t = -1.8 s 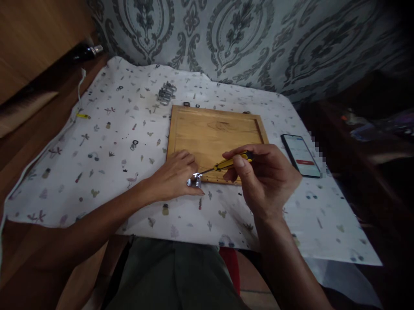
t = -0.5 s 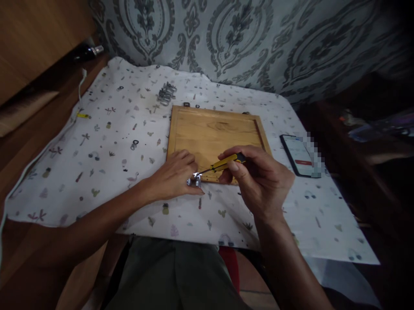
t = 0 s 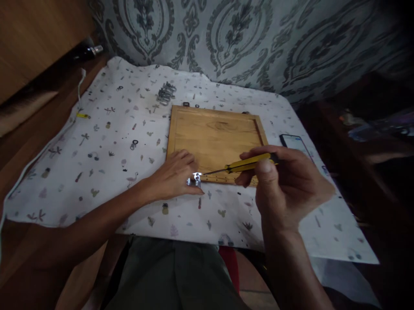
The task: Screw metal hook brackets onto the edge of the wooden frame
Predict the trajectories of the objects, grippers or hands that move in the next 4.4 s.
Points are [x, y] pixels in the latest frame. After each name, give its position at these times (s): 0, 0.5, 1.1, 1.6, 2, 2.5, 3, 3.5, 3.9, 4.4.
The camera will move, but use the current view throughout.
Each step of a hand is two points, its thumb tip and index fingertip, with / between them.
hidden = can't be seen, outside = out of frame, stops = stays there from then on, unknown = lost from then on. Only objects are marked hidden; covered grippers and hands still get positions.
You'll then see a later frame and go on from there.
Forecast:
yellow and black screwdriver: [242, 164] [226, 164] [226, 163] [230, 162] [228, 163] [224, 164] [220, 164] [221, 162] [221, 163] [244, 162]
right hand: [256, 157]/[253, 151] [234, 158]/[231, 154] [235, 156]/[231, 151] [240, 154]/[238, 149] [236, 155]/[235, 151] [231, 158]/[228, 153] [224, 158]/[219, 151] [228, 155]/[223, 149] [227, 153]/[222, 153] [263, 156]/[257, 153]

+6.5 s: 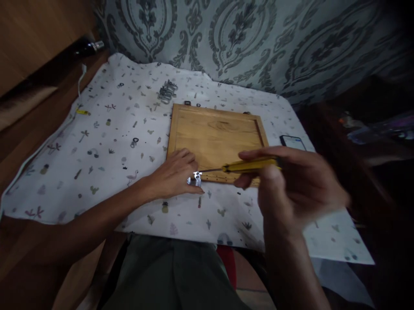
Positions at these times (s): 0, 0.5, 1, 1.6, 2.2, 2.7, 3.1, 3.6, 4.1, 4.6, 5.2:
yellow and black screwdriver: [241, 167] [251, 176] [262, 185] [228, 169] [226, 165] [224, 168] [223, 168] [254, 164] [228, 165] [223, 167] [232, 167]

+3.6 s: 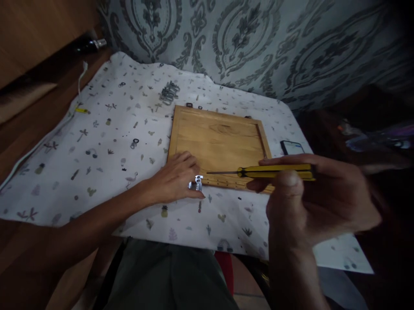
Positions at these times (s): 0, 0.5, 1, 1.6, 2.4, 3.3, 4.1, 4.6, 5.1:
yellow and black screwdriver: [261, 172] [232, 171] [227, 172] [238, 174] [245, 181] [232, 172] [224, 171] [227, 169] [226, 167]
right hand: [276, 168]/[283, 160] [236, 169]/[240, 160] [225, 171]/[229, 164] [242, 171]/[254, 163] [253, 176]/[264, 169] [234, 169]/[237, 163] [217, 172]/[222, 165] [230, 169]/[232, 144] [234, 165]/[227, 149]

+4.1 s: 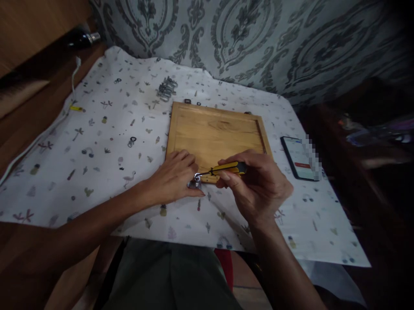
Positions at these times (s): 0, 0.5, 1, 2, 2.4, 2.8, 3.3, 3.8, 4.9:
yellow and black screwdriver: [223, 170] [225, 167] [224, 165] [224, 169] [224, 170] [224, 169] [234, 172] [230, 171] [225, 168]
right hand: [215, 170]/[220, 164] [228, 167]/[230, 142] [232, 163]/[224, 146] [220, 165]/[229, 164] [218, 165]/[233, 170] [217, 164]/[232, 171] [236, 163]/[246, 166] [227, 164]/[237, 165] [225, 165]/[224, 158]

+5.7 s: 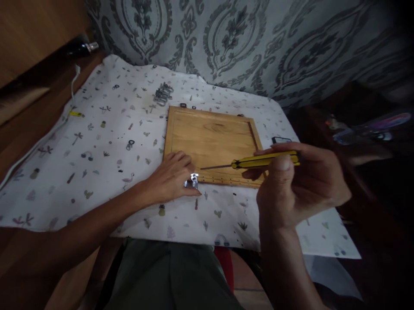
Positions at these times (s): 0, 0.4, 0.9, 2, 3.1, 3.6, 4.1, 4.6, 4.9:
yellow and black screwdriver: [250, 162] [236, 172] [229, 171] [220, 171] [235, 168] [223, 171] [219, 167] stops
right hand: [277, 154]/[273, 147] [246, 163]/[247, 158] [236, 165]/[238, 158] [218, 171]/[221, 158] [241, 163]/[252, 158] [224, 166]/[231, 163] [223, 166]/[224, 149] [212, 167]/[228, 163] [217, 169]/[222, 156]

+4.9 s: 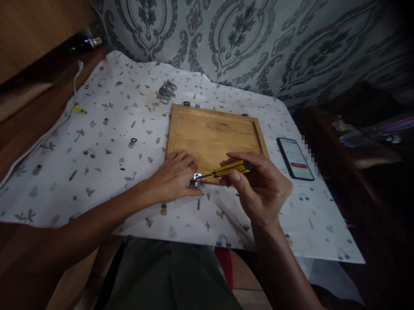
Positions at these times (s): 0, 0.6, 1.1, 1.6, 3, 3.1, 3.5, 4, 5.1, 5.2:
yellow and black screwdriver: [224, 171] [229, 170] [225, 175] [223, 172] [241, 178] [247, 176] [237, 176] [230, 173] [236, 174] [235, 173]
left hand: [201, 195]/[194, 178] [201, 195]/[192, 177] [201, 194]/[192, 178] [201, 194]/[194, 177] [202, 195]/[192, 179] [201, 195]/[193, 178] [201, 194]/[194, 179] [201, 196]/[193, 177] [184, 152]/[183, 159] [184, 153]/[184, 159]
right hand: [222, 169]/[227, 157] [234, 164]/[235, 158] [225, 174]/[226, 167] [222, 168]/[222, 158] [242, 172]/[246, 170] [257, 169]/[254, 169] [241, 168]/[245, 168] [231, 165]/[237, 164] [239, 167]/[243, 163] [239, 166]/[243, 163]

